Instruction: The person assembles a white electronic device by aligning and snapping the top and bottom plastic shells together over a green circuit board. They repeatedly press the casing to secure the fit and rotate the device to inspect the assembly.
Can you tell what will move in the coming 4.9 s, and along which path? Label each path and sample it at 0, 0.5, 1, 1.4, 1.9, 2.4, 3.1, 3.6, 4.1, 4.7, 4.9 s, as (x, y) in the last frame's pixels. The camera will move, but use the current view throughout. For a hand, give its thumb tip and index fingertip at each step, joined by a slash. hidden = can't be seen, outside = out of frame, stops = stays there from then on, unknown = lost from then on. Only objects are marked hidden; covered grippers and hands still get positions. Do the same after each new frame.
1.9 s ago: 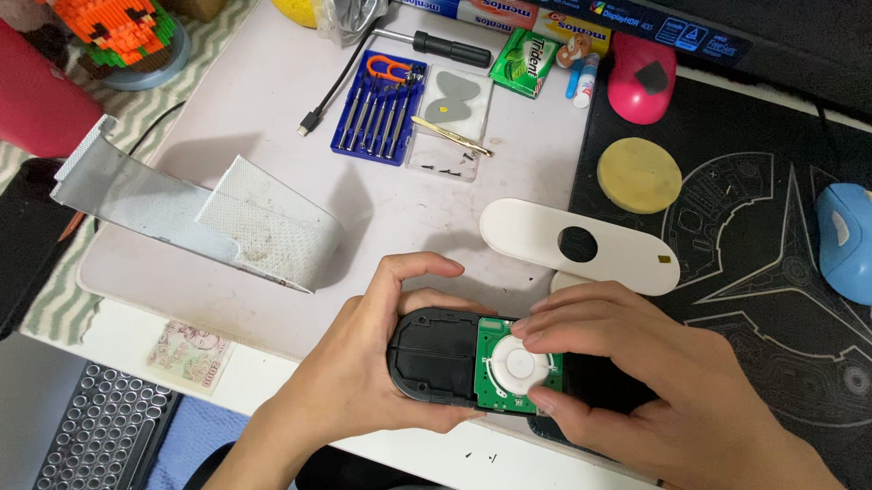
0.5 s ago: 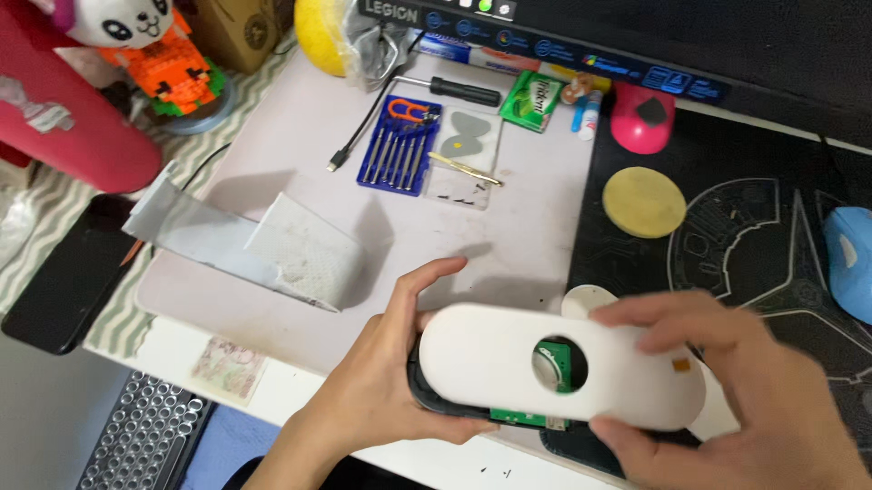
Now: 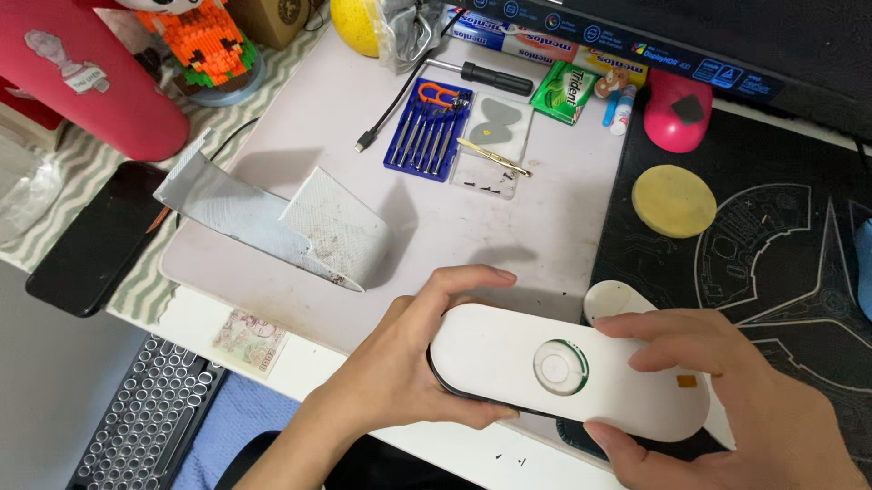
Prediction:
black speaker body with green circuit board: (552, 388) (549, 390) (549, 391) (551, 391) (553, 390) (548, 392) (548, 393) (546, 414) (535, 400) (541, 414) (538, 411)
white oval top cover with round hole: (567, 369) (562, 372) (555, 371) (556, 371) (556, 368) (552, 371) (554, 371) (552, 368) (548, 349) (549, 360) (550, 358)
left hand: (505, 418)/(500, 276) (506, 413)/(522, 305) (513, 416)/(538, 327) (512, 416)/(536, 322) (501, 414)/(493, 278) (508, 420)/(519, 325) (509, 415)/(529, 326) (508, 432)/(542, 334) (508, 393)/(512, 294) (511, 404)/(558, 311) (549, 439)/(555, 316)
right hand: (601, 438)/(637, 353) (597, 429)/(635, 351) (595, 433)/(629, 364) (593, 436)/(625, 369) (596, 437)/(625, 361) (586, 432)/(555, 381) (592, 435)/(597, 349) (580, 432)/(586, 339) (584, 434)/(588, 348) (584, 434)/(592, 350) (586, 425)/(592, 340)

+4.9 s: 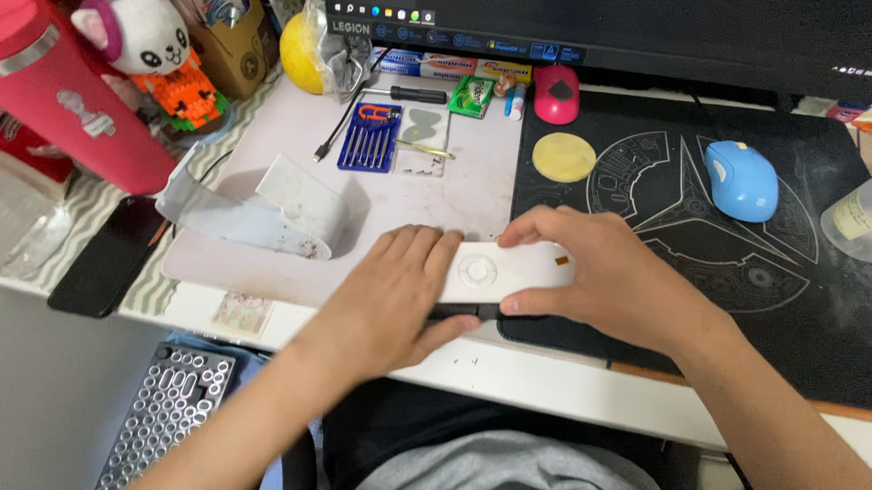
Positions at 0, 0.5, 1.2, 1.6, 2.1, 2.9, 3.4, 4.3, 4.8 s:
black speaker body with green circuit board: (474, 309) (496, 310) hidden hidden (477, 313) (487, 273) (484, 322) (463, 334) (460, 334)
white oval top cover with round hole: (478, 271) (482, 276) (482, 273) (476, 272) (475, 277) (486, 309) (487, 365) (464, 376) (460, 379)
left hand: (485, 324)/(472, 235) (503, 314)/(470, 237) (484, 279)/(467, 246) (486, 285)/(467, 250) (510, 328)/(461, 248) (473, 320)/(415, 302) (470, 375)/(444, 295) (449, 379)/(420, 296) (437, 380)/(399, 288)
right hand: (510, 309)/(506, 252) (514, 351)/(513, 224) (517, 319)/(505, 221) (483, 247)/(468, 211) (479, 236)/(460, 210) (531, 305)/(536, 289) (529, 370)/(516, 292) (501, 399)/(505, 288) (479, 389)/(495, 276)

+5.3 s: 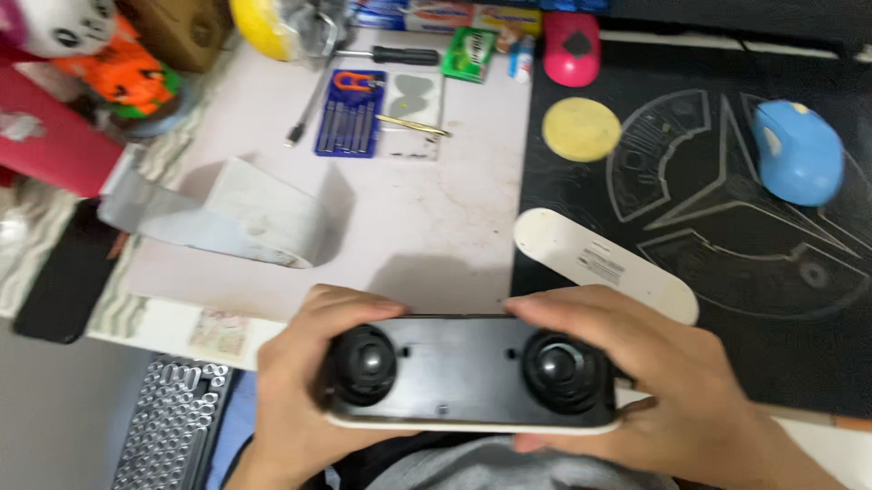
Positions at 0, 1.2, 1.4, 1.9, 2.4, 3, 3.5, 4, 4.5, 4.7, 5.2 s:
black speaker body with green circuit board: (466, 367) (525, 336) (532, 339) (542, 340) (523, 328) (524, 331) (524, 325) (525, 255) (463, 278) (437, 278) (441, 288)
white oval top cover with round hole: (469, 427) (528, 387) (535, 393) (543, 395) (526, 384) (528, 390) (527, 382) (547, 317) (412, 268) (394, 264) (396, 271)
left hand: (423, 419)/(389, 311) (508, 379)/(485, 287) (511, 385)/(488, 281) (476, 399)/(479, 290) (467, 382)/(445, 278) (516, 384)/(460, 275) (517, 390)/(462, 272) (522, 338)/(477, 236) (420, 250)/(465, 272) (401, 244)/(490, 251) (403, 259)/(455, 283)
right hand: (510, 446)/(524, 317) (493, 425)/(526, 270) (504, 380)/(535, 279) (512, 399)/(549, 271) (576, 377)/(609, 252) (580, 373)/(609, 259) (579, 386)/(611, 257) (596, 290)/(620, 165) (661, 117)/(568, 123) (657, 134)/(592, 163) (640, 153)/(589, 184)

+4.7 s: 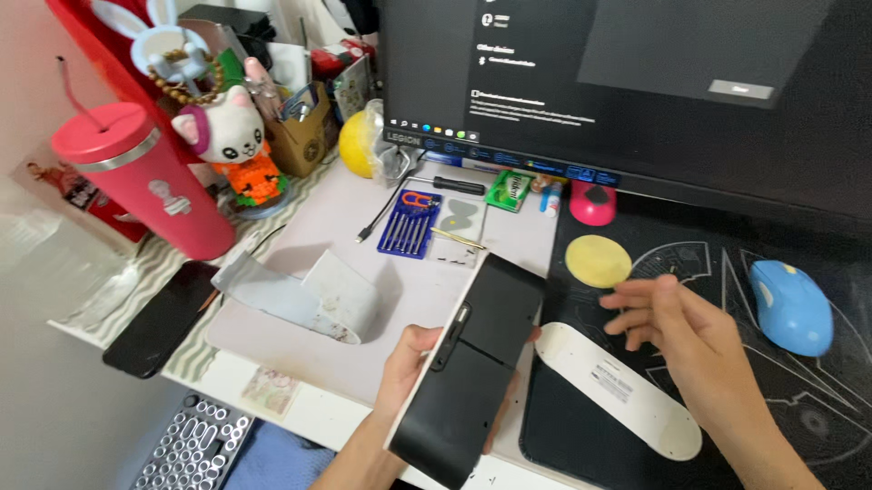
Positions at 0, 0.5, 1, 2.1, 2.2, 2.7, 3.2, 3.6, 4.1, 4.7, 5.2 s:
black speaker body with green circuit board: (470, 367) (472, 376) (494, 410) (535, 377) (500, 357) (561, 334) (549, 340) (544, 354) (534, 351) (526, 353) (527, 356)
white oval top cover with round hole: (436, 350) (436, 356) (454, 374) (491, 341) (499, 327) (566, 292) (553, 298) (549, 307) (538, 306) (532, 310) (531, 312)
left hand: (444, 334)/(517, 351) (443, 347)/(485, 374) (450, 369)/(483, 390) (487, 326)/(518, 331) (488, 315)/(481, 324) (498, 350)/(482, 302) (491, 349)/(488, 296) (468, 333)/(484, 290) (470, 330)/(480, 285) (452, 332)/(470, 291) (445, 330)/(470, 293)
right hand: (658, 276)/(608, 290) (646, 288)/(605, 306) (650, 288)/(616, 313) (602, 390)/(598, 293) outside/(553, 328) (661, 339)/(627, 307) (669, 337)/(618, 303) (669, 346)/(616, 307) (617, 356)/(605, 287) (613, 366)/(593, 296) (618, 369)/(594, 295)

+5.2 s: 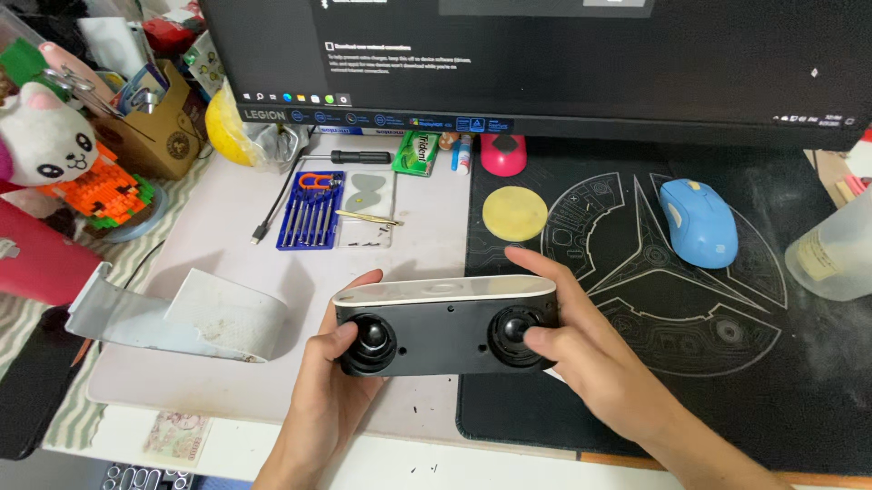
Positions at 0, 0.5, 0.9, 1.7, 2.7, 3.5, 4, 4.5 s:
black speaker body with green circuit board: (447, 336) (459, 391) (459, 382) (470, 384) (469, 384) (397, 292) (410, 294) (393, 290)
white oval top cover with round hole: (444, 289) (455, 327) (460, 322) (468, 329) (470, 330) (383, 253) (398, 256) (379, 252)
white oval bottom plate with label: (536, 371) (536, 371) (536, 371) (536, 371) (536, 371) (549, 336) (624, 379) (690, 376)
left hand: (352, 329)/(381, 280) (407, 389)/(368, 311) (422, 395)/(384, 330) (443, 406)/(413, 334) (438, 404)/(412, 335) (389, 348)/(322, 279) (400, 352)/(341, 282) (383, 345)/(320, 272)
right hand: (537, 331)/(507, 255) (509, 370)/(532, 319) (495, 380)/(488, 315) (477, 417)/(480, 327) (487, 405)/(483, 328) (544, 364)/(529, 309) (629, 415)/(613, 359) (493, 369)/(474, 303)

